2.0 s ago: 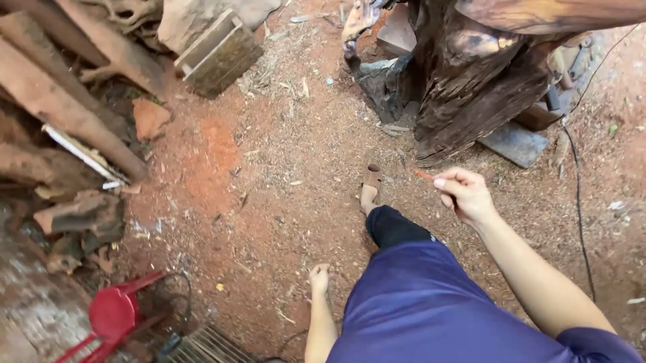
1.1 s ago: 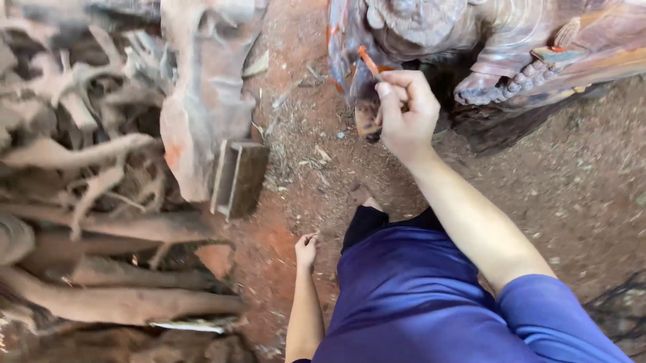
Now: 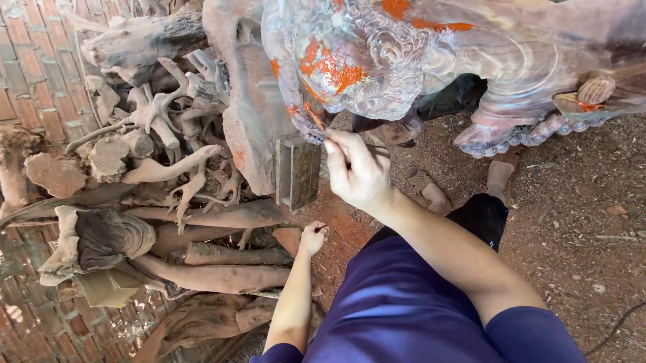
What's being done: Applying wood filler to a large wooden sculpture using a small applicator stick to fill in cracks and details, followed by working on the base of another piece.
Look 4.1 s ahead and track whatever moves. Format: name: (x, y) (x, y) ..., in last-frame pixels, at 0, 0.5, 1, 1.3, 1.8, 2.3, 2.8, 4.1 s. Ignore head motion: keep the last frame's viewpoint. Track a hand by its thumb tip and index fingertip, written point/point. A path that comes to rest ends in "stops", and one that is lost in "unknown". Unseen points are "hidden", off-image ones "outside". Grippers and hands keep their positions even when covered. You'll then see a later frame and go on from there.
small wooden applicator stick with orange tip: (316, 119) (299, 131) (302, 132) (294, 137) (324, 119) (323, 112) (314, 127) (318, 164)
left hand: (329, 227)/(331, 226) (325, 224)/(326, 223) (326, 222)/(328, 222) (324, 216)/(325, 216) (284, 177)/(286, 176) (293, 184)/(294, 184) (298, 184)/(299, 183) (298, 179)/(300, 179)
right hand: (332, 140)/(324, 132) (296, 162)/(297, 154) (306, 158)/(306, 148) (286, 159)/(291, 154) (347, 135)/(343, 129) (348, 115)/(344, 114) (334, 146)/(326, 140) (332, 184)/(332, 175)

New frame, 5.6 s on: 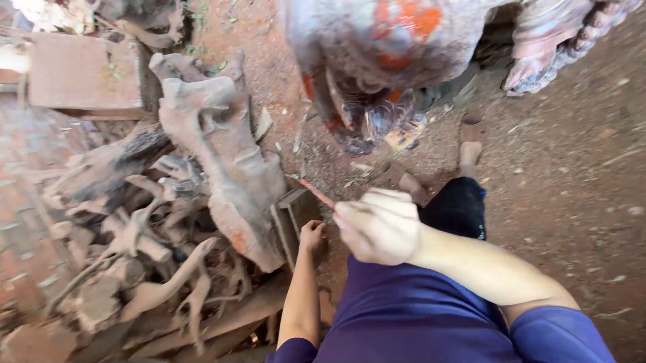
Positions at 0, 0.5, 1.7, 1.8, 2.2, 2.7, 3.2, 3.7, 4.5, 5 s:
small wooden applicator stick with orange tip: (319, 195) (410, 186) (481, 104) (492, 89) (450, 68) (417, 66) (426, 83) (422, 83) (521, 24) outside
left hand: (326, 222)/(326, 222) (337, 212)/(338, 210) (327, 179)/(328, 178) (323, 181)/(324, 179) (288, 155)/(289, 155) (290, 155)/(292, 154) (284, 150)/(286, 150) (290, 151)/(292, 150) (327, 165)/(329, 165) (407, 231)/(408, 232)
right hand: (340, 216)/(330, 208) (434, 196)/(433, 189) (510, 114)/(520, 100) (522, 103)/(532, 92) (467, 97)/(472, 86) (401, 112)/(400, 99) (436, 124)/(426, 113) (437, 126)/(421, 116) (572, 11)/(573, 11) unknown

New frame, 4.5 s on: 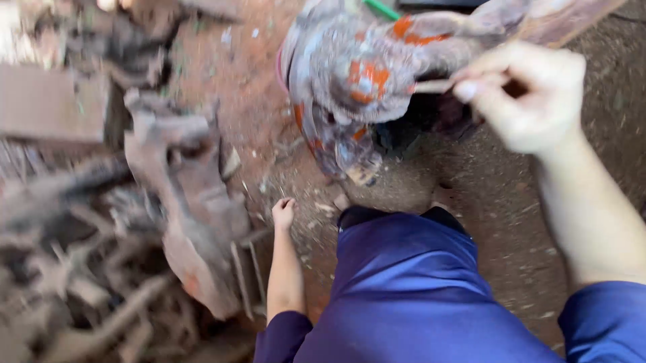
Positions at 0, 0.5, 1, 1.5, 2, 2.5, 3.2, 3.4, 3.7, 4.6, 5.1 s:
small wooden applicator stick with orange tip: (432, 87) (416, 72) (401, 59) (401, 95) (404, 77) (397, 84) (406, 76) (406, 80) (415, 90) (399, 131) (375, 98)
left hand: (293, 199)/(294, 199) (363, 262)/(364, 263) (360, 249)/(361, 248) (356, 254)/(356, 254) (334, 247)/(334, 246) (319, 220)/(318, 220) (330, 222)/(329, 222) (330, 223)/(329, 223) (329, 222)/(328, 221) (309, 224)/(309, 223) (320, 227)/(319, 226)

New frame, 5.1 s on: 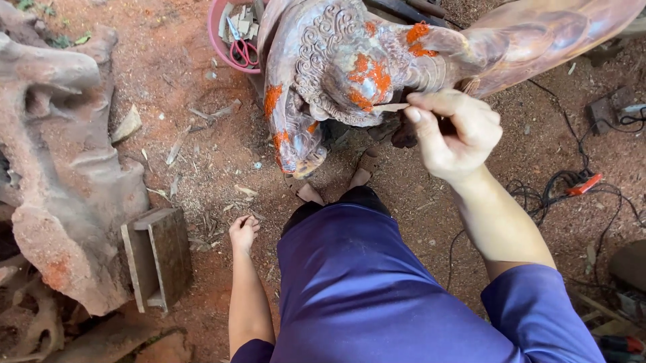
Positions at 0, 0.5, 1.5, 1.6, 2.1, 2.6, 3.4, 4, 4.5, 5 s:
small wooden applicator stick with orange tip: (391, 107) (386, 107) (391, 112) (386, 111) (390, 109) (383, 117) (385, 113) (379, 114) (392, 110) (397, 110)
left hand: (253, 215)/(251, 213) (262, 215)/(261, 214) (269, 208)/(270, 207) (272, 210)/(273, 209) (275, 219)/(276, 218) (272, 221)/(274, 219) (269, 221)/(270, 219) stops
right hand: (410, 106)/(403, 100) (403, 102)/(400, 99) (414, 113)/(425, 106) (402, 111)/(421, 105) (404, 110)/(420, 101) (399, 122)/(411, 110) (404, 116)/(423, 105) (399, 118)/(416, 118) (410, 119)/(425, 110) (413, 110)/(422, 106)

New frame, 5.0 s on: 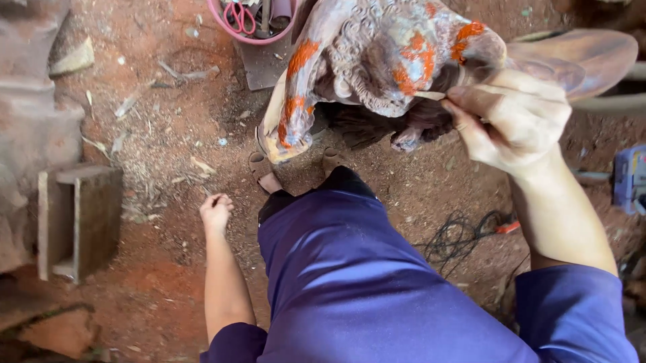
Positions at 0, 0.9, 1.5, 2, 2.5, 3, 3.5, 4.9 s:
small wooden applicator stick with orange tip: (430, 95) outside (436, 81) (537, 64) (432, 98) (495, 85) (452, 84) (505, 80)
left hand: (226, 195)/(226, 194) (302, 237)/(301, 235) (306, 230)/(305, 229) (299, 236)/(299, 236) (243, 229)/(243, 226) (235, 230)/(238, 228) (237, 226)/(236, 226) (215, 192)/(214, 191)
right hand: (448, 97)/(457, 96) outside/(579, 6) (459, 82)/(461, 72) (561, 86)/(559, 90) (456, 106)/(458, 100) (518, 98)/(525, 88) (468, 93)/(471, 89) (522, 100)/(529, 101)

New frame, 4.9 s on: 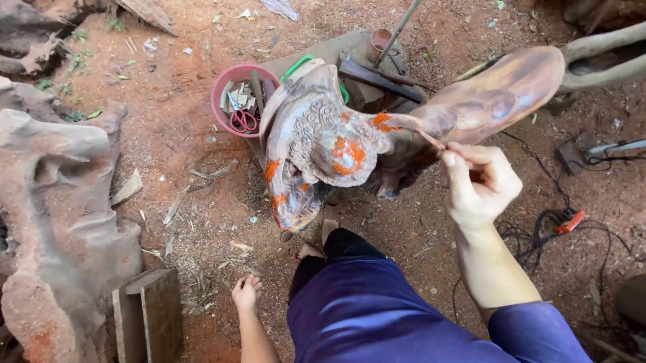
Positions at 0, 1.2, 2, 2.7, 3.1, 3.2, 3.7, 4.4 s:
small wooden applicator stick with orange tip: (431, 139) (353, 142) (338, 129) (332, 138) (337, 131) (330, 126) (335, 136) (329, 140)
left hand: (253, 273)/(253, 272) (232, 215)/(234, 215) (225, 217)/(227, 216) (222, 216)/(225, 217) (221, 212)/(223, 213) (220, 214)/(223, 214) stops
right hand: (450, 150)/(457, 149) (368, 159)/(377, 149) (364, 146)/(354, 130) (357, 160)/(348, 140) (358, 149)/(350, 129) (356, 147)/(348, 126) (357, 150)/(352, 137) (343, 166)/(341, 151)

